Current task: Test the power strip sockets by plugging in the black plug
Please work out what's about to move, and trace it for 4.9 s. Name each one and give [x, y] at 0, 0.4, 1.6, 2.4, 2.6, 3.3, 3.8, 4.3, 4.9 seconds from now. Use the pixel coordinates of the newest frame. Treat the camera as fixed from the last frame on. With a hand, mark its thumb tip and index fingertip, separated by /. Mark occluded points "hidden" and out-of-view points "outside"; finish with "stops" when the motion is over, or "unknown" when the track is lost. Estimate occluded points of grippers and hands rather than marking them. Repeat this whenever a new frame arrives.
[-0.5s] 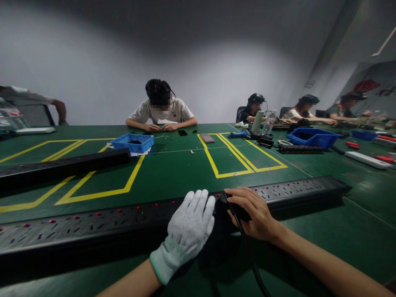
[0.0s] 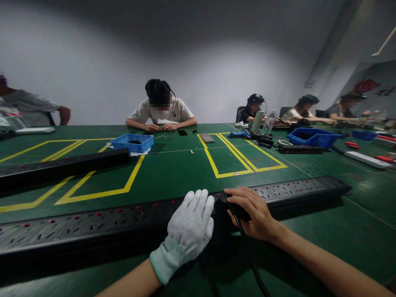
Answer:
black plug with cord: [223, 203] [223, 202] [227, 198] [216, 198] [212, 192] [210, 209] stops
left hand: [209, 216]/[214, 197] [206, 216]/[214, 197] [207, 218]/[214, 198] [188, 219]/[190, 201] [188, 221]/[191, 201] [197, 225]/[203, 204] [195, 223]/[203, 203] [198, 223]/[203, 203] [196, 220]/[203, 202]
right hand: [233, 209]/[228, 202] [233, 208]/[228, 202] [226, 201]/[226, 193] [210, 195]/[211, 188] [206, 193]/[207, 188] [208, 216]/[204, 203] [213, 218]/[206, 201] [215, 220]/[207, 202] [210, 228]/[207, 202]

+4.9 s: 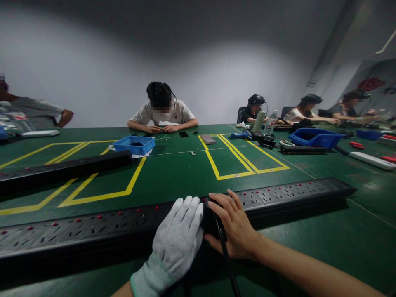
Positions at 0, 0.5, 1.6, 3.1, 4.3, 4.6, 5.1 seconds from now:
right hand: [210, 231]/[207, 205] [212, 226]/[207, 205] [216, 224]/[207, 205] [210, 231]/[207, 205] stops

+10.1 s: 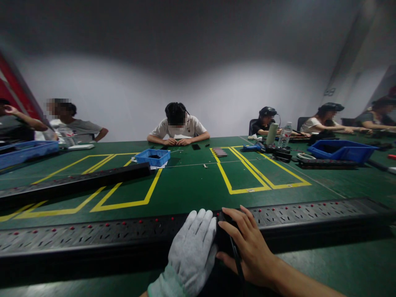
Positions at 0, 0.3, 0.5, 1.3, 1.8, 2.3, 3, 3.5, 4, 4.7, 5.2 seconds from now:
black plug with cord: [222, 224] [222, 224] [222, 224] [222, 223] [222, 223] [222, 223] [226, 218] [209, 214] [200, 218] [206, 224] [207, 223]
left hand: [209, 239]/[216, 220] [209, 239]/[215, 220] [209, 239]/[216, 220] [209, 238]/[216, 220] [209, 239]/[216, 220] [209, 238]/[216, 220] [215, 242]/[204, 213] [211, 236]/[195, 209] [208, 236]/[195, 211] [206, 240]/[200, 213] [206, 237]/[201, 212]
right hand: [224, 245]/[219, 225] [225, 244]/[219, 224] [225, 245]/[219, 225] [225, 245]/[219, 225] [225, 245]/[219, 225] [225, 246]/[219, 225] [228, 217]/[219, 210] [213, 215]/[206, 207] [201, 219]/[197, 212] [215, 242]/[203, 224] [217, 241]/[203, 223]

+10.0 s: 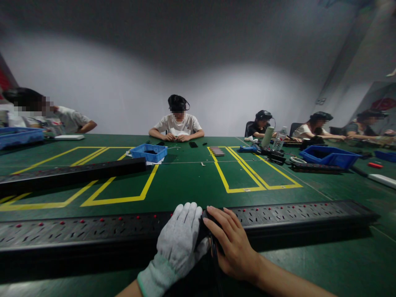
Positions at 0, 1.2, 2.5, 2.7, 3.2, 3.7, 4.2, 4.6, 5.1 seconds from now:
black plug with cord: [207, 220] [207, 220] [205, 228] [202, 222] [187, 218] [191, 223] [193, 219] [193, 219] [215, 233]
left hand: [203, 234]/[201, 211] [204, 234]/[201, 210] [196, 236]/[189, 208] [189, 234]/[185, 213] [188, 234]/[184, 212] [184, 234]/[185, 211] [188, 233]/[176, 207] [201, 241]/[190, 213] [214, 248]/[215, 226]
right hand: [219, 236]/[203, 220] [219, 236]/[204, 221] [210, 255]/[201, 251] [204, 223]/[197, 216] [192, 221]/[182, 214] [198, 241]/[185, 222] [202, 240]/[209, 209] [224, 243]/[227, 213] [224, 249]/[213, 229]

